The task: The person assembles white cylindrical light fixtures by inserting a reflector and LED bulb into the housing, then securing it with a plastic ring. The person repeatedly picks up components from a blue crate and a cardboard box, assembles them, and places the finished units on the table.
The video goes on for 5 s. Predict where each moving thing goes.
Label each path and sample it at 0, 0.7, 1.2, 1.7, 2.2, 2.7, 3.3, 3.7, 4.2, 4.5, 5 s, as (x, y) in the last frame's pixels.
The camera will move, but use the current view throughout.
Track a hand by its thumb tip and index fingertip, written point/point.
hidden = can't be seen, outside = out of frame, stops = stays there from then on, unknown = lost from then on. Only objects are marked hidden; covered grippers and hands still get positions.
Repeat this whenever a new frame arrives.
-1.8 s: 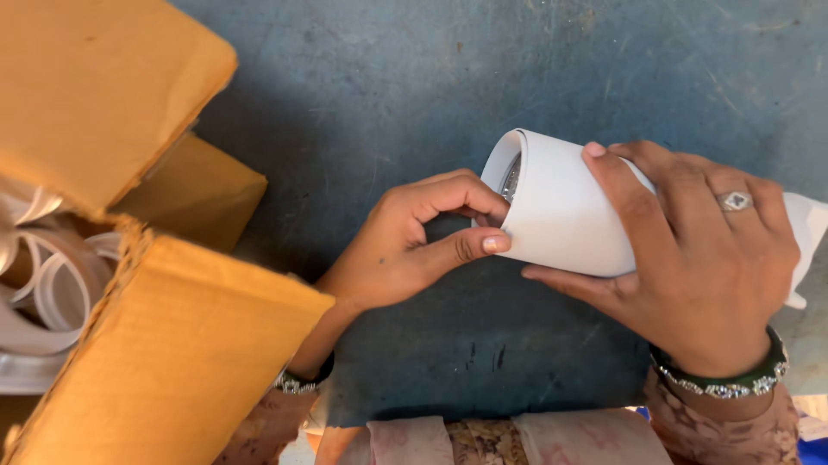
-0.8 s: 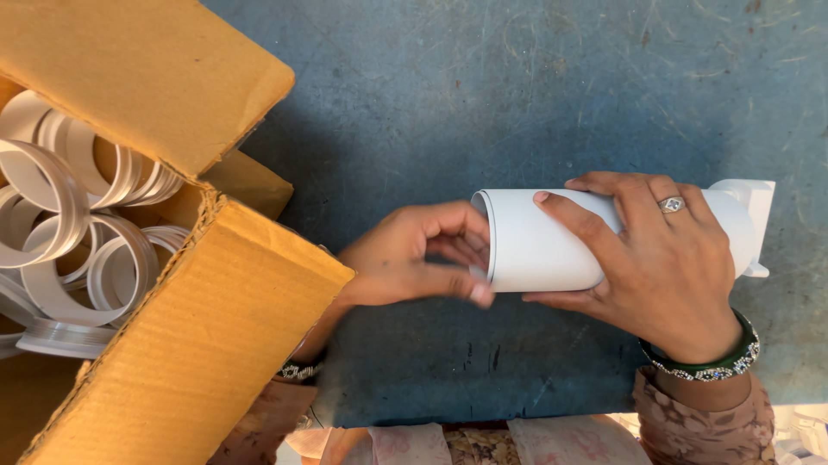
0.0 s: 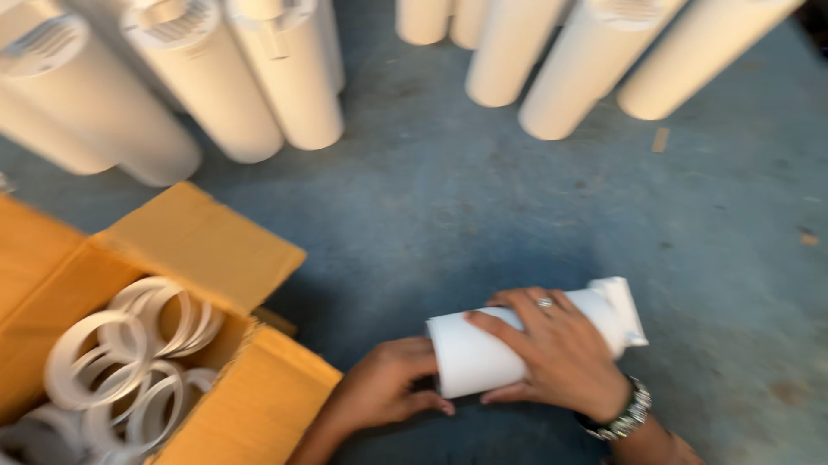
white cylindrical light fixture: (533, 338) (544, 340) (547, 345) (528, 331) (513, 325) (516, 326) (523, 334) (523, 328) (524, 337) (544, 349) (599, 371)
white plastic ring: (433, 358) (450, 353) (445, 363) (421, 349) (428, 335) (425, 332) (420, 350) (371, 292) (378, 306) (415, 394) outside
left hand: (445, 402)/(454, 368) (454, 365)/(465, 345) (453, 374)/(464, 355) (437, 363)/(441, 343) (461, 361)/(469, 345) (443, 358)/(449, 342) (436, 356)/(451, 361) (388, 311)/(393, 315) (406, 315)/(404, 297) (426, 358)/(427, 337) outside
right hand: (488, 403)/(470, 312) (499, 401)/(481, 305) (500, 412)/(480, 314) (484, 385)/(474, 303) (502, 369)/(488, 289) (494, 367)/(486, 293) (481, 376)/(478, 308) (479, 383)/(472, 305) (478, 389)/(468, 305) (484, 387)/(491, 312) (512, 398)/(544, 335)

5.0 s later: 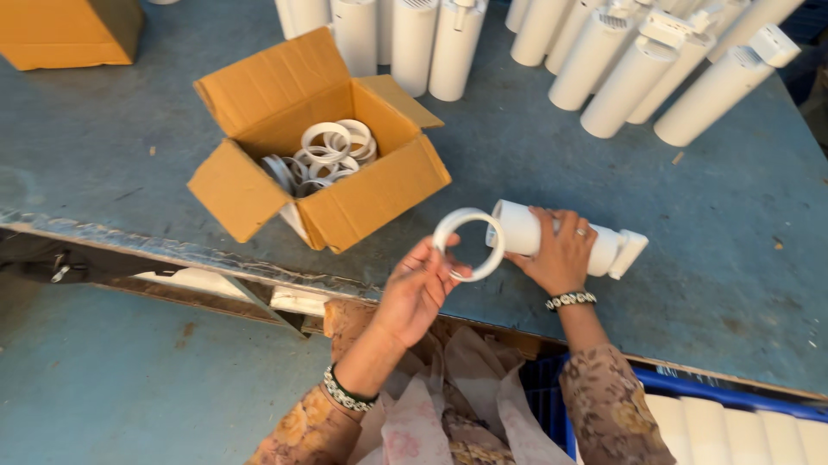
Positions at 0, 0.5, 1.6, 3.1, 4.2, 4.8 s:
white cylindrical light fixture: (564, 240) (567, 238) (552, 295) (578, 275) (623, 278) (624, 278)
white plastic ring: (468, 244) hidden (281, 165) stops
left hand: (439, 253)/(458, 239) (342, 173)/(339, 146) (537, 339)/(543, 302) (527, 305)/(531, 274) (449, 384)/(434, 336) (436, 362)/(428, 322)
right hand: (506, 254)/(536, 211) (510, 257)/(539, 207) (532, 324)/(578, 258) (556, 314)/(599, 250) (605, 302)/(624, 271) (605, 297)/(624, 266)

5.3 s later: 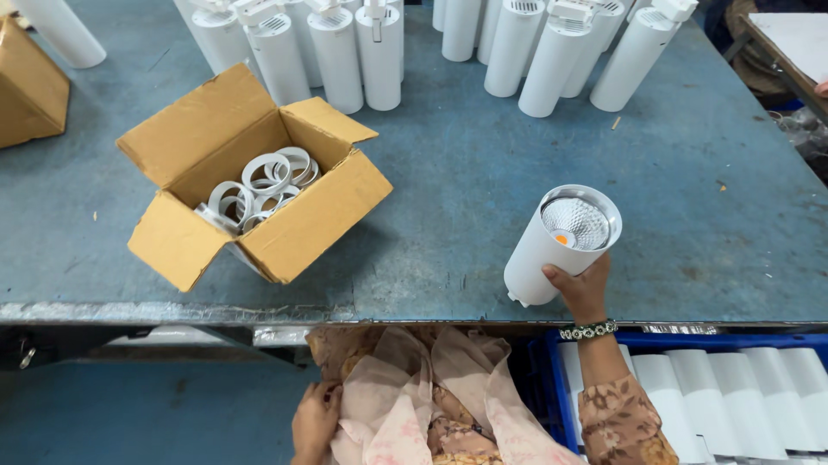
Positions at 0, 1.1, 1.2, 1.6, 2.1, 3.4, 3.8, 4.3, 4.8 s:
white cylindrical light fixture: (559, 245) (559, 250) (561, 249) (560, 250) (559, 248) (553, 261) stops
left hand: (335, 385)/(334, 381) (400, 339)/(368, 293) (399, 345)/(367, 299) (407, 335)/(370, 287) (407, 317)/(372, 272) (295, 309)/(378, 275) (303, 311)/(384, 283) (307, 321)/(377, 278) (373, 371)/(341, 328)
right hand: (544, 268)/(562, 236) (549, 276)/(571, 231) (548, 274)/(568, 233) (546, 274)/(567, 233) (546, 274)/(566, 237) (543, 292)/(574, 235) (541, 290)/(577, 236) (551, 292)/(589, 242) (551, 293)/(583, 247)

